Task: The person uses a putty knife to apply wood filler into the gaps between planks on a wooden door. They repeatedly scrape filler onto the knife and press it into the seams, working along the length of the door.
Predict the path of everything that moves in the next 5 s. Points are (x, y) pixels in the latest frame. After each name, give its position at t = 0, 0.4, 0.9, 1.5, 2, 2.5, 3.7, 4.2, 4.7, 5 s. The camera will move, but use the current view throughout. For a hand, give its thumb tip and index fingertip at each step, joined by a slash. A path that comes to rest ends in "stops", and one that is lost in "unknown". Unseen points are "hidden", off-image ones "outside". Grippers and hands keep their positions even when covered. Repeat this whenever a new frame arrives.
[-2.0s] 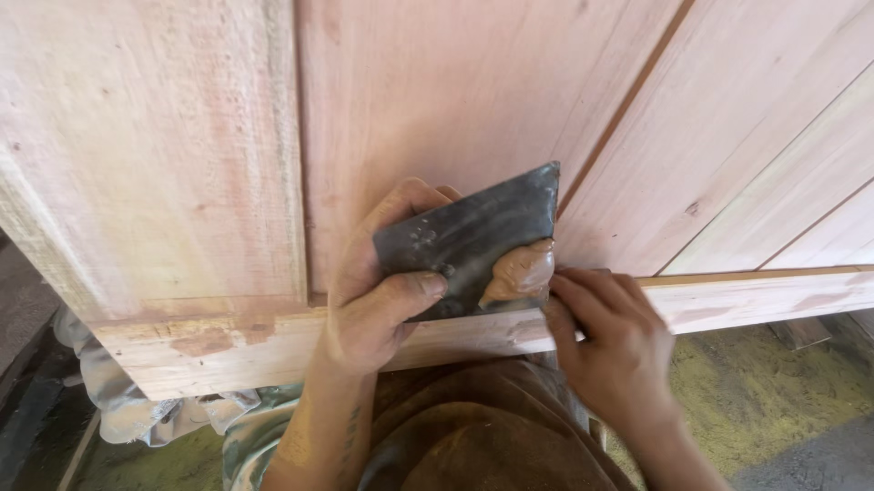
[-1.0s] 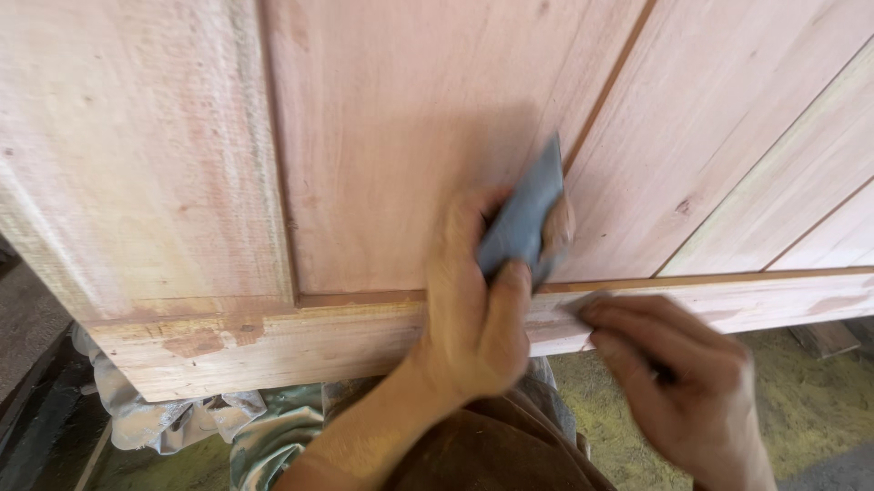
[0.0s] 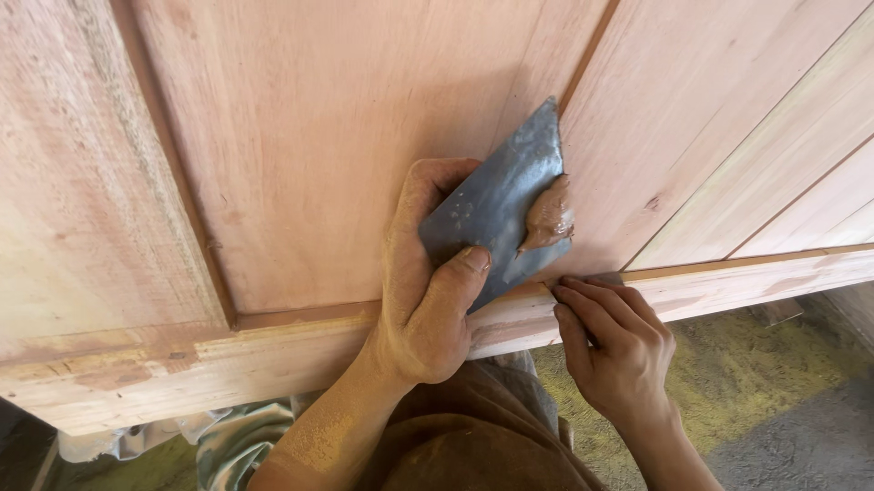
wide metal scraper with a blob of wood filler: (505, 207) (512, 221) (526, 230) (546, 227) (567, 241) (558, 253) (555, 261) (544, 196) outside outside
small dark putty knife blade: (587, 286) (637, 297) (640, 295) (659, 280) (672, 283) (592, 313) (600, 314) (681, 362) (676, 311) (681, 278)
left hand: (467, 264)/(476, 186) (473, 276)/(491, 196) (483, 281)/(514, 194) (494, 271)/(525, 195) (510, 284)/(554, 207) (497, 293)/(536, 206) (532, 316)/(542, 251) (484, 217)/(517, 133) (667, 49)/outside outside
right hand: (565, 286)/(564, 280) (597, 285)/(595, 270) (614, 285)/(614, 276) (637, 273)/(641, 263) (631, 267)/(628, 262) (559, 303)/(577, 308) (591, 333)/(592, 308) (702, 372)/(683, 345) (676, 322)/(660, 299) (658, 296)/(655, 277)

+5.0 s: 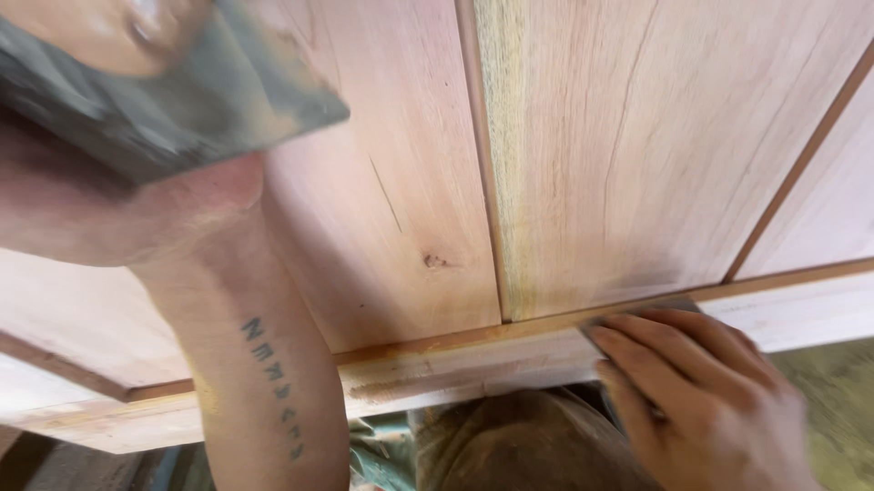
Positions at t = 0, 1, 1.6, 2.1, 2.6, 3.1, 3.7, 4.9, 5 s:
wide metal scraper with a blob of wood filler: (150, 75) (273, 320) (386, 314) (483, 270) (454, 237) (464, 252) (466, 246) (602, 283) (623, 285)
small dark putty knife blade: (639, 330) (609, 316) (638, 309) (681, 292) (728, 280) (741, 290) (619, 335) (758, 356) (759, 345)
left hand: (25, 166)/outside (210, 334)/(251, 286) (319, 327)/(353, 270) (416, 320)/(450, 247) (382, 291)/(417, 231) (381, 270)/(445, 206) (387, 266)/(449, 197) (548, 325)/(585, 239) (575, 327)/(608, 245)
right hand: (599, 358)/(599, 329) (560, 333)/(569, 318) (587, 313)/(595, 297) (616, 316)/(627, 295) (664, 293)/(671, 283) (706, 280)/(719, 267) (614, 335)/(616, 331) (679, 387)/(706, 367) (686, 381)/(710, 363)

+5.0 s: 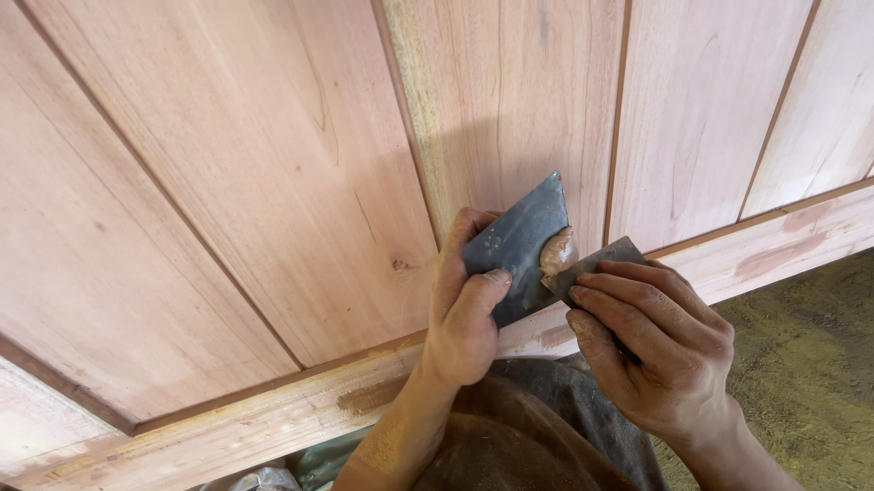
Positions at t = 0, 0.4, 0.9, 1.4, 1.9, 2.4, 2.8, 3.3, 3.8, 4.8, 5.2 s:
wide metal scraper with a blob of wood filler: (522, 251) (501, 200) (455, 227) (461, 227) (459, 231) (452, 228) (457, 229) (437, 228) (413, 230) (396, 225) (439, 222)
small dark putty knife blade: (601, 276) (602, 288) (576, 307) (551, 310) (631, 302) (622, 278) (610, 295) (605, 277) (560, 327) (650, 281) (620, 290)
left hand: (498, 279)/(511, 231) (471, 230)/(471, 183) (403, 238)/(429, 203) (404, 235)/(431, 201) (401, 239)/(430, 212) (397, 240)/(425, 207) (401, 237)/(425, 204) (388, 256)/(400, 218) (396, 255)/(377, 230) (372, 243)/(369, 211) (397, 246)/(411, 199)
right hand: (571, 308)/(579, 292) (594, 297)/(594, 289) (574, 307)/(574, 304) (546, 321)/(552, 311) (601, 304)/(605, 295) (589, 305)/(590, 295) (603, 302)/(608, 307) (578, 310)/(576, 300) (582, 329)/(599, 347) (639, 278)/(643, 279) (612, 285)/(614, 278)

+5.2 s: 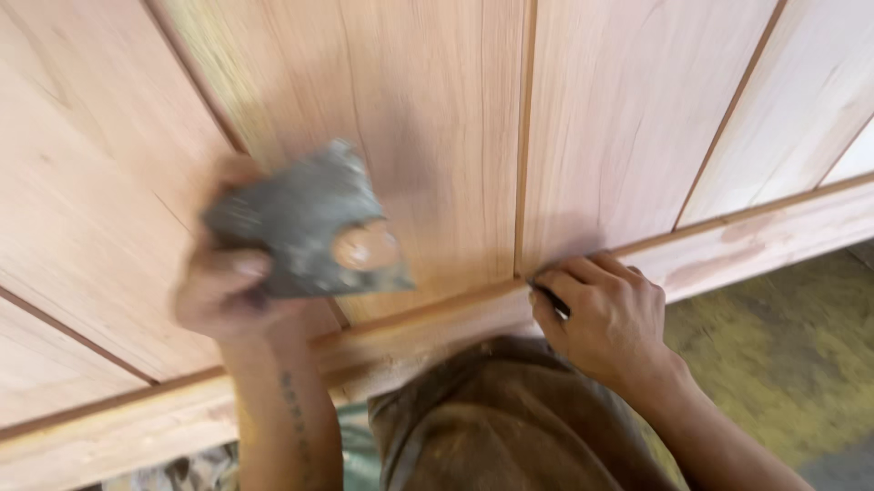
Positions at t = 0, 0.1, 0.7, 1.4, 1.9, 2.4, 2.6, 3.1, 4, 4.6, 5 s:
wide metal scraper with a blob of wood filler: (309, 229) (361, 244) (343, 284) (337, 295) (368, 283) (438, 301) (483, 280) (492, 159) (508, 179) (511, 176) (471, 186)
small dark putty knife blade: (550, 296) (548, 289) (593, 298) (490, 307) (475, 317) (493, 329) (528, 337) (632, 254) (656, 285) (678, 265) (665, 246)
left hand: (243, 263)/(267, 198) (297, 273)/(325, 216) (291, 317)/(313, 253) (289, 329)/(308, 277) (335, 316)/(347, 257) (422, 358)/(432, 297) (463, 312)/(471, 261) (445, 181)/(468, 125) (443, 180)/(471, 155) (445, 176)/(476, 149) (410, 173)/(445, 145)
right hand: (542, 291)/(546, 282) (546, 296)/(548, 288) (570, 299)/(578, 292) (484, 315)/(488, 296) (467, 342)/(467, 314) (486, 355)/(485, 332) (533, 360)/(528, 340) (595, 281)/(594, 264) (653, 284)/(655, 285) (676, 268)/(674, 263) (639, 270)/(637, 270)

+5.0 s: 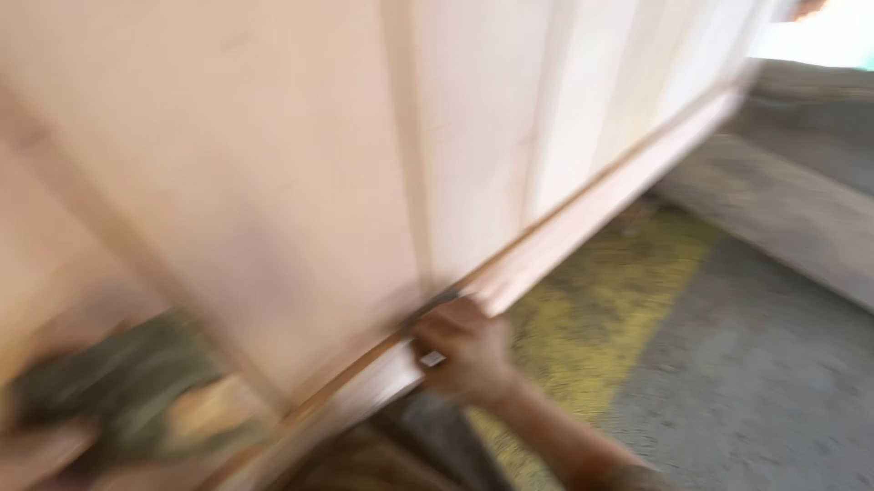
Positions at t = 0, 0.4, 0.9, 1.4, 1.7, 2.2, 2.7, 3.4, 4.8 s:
wide metal scraper with a blob of wood filler: (143, 402) (161, 376) (176, 372) (193, 365) (198, 358) (212, 340) (281, 352) (463, 264) (441, 205)
small dark putty knife blade: (432, 314) (398, 366) (435, 320) (407, 339) (391, 377) (341, 376) (412, 356) (491, 305) (487, 296)
left hand: (32, 437)/(86, 376) (85, 389)/(131, 335) (86, 415)/(131, 358) (99, 411)/(141, 356) (116, 405)/(146, 338) (148, 389)/(169, 320) (263, 387)/(252, 321) (452, 297)/(442, 270) (424, 235)/(443, 208)
right hand: (417, 342)/(415, 343) (410, 371)/(420, 372) (438, 326)/(441, 325) (384, 359)/(390, 349) (383, 382)/(389, 371) (326, 413)/(344, 405) (408, 377)/(407, 355) (499, 302)/(490, 286) (468, 290)/(468, 286)

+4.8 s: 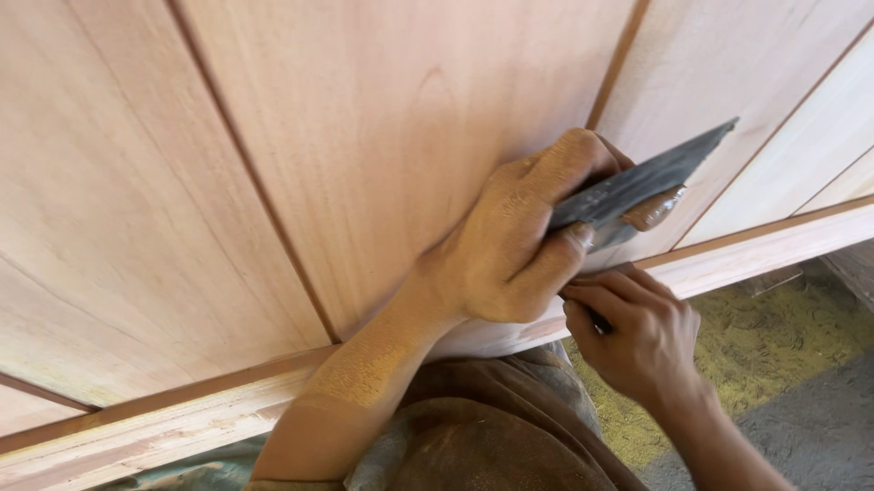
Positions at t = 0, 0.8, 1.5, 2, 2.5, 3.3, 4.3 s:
wide metal scraper with a blob of wood filler: (632, 192) (630, 179) (613, 181) (619, 189) (629, 192) (614, 192) (569, 178)
small dark putty knife blade: (590, 314) (584, 360) (649, 292) (641, 296) (645, 297) (670, 329) (603, 286)
left hand: (584, 224)/(634, 198) (563, 231)/(621, 173) (560, 236)/(593, 176) (564, 234)/(606, 189) (565, 237)/(602, 197) (561, 235)/(596, 180) (535, 232)/(528, 172)
right hand: (570, 297)/(571, 293) (575, 345)/(573, 337) (635, 278)/(658, 249) (616, 281)/(640, 252) (615, 283)/(629, 266) (650, 306)/(656, 286) (633, 284)/(597, 270)

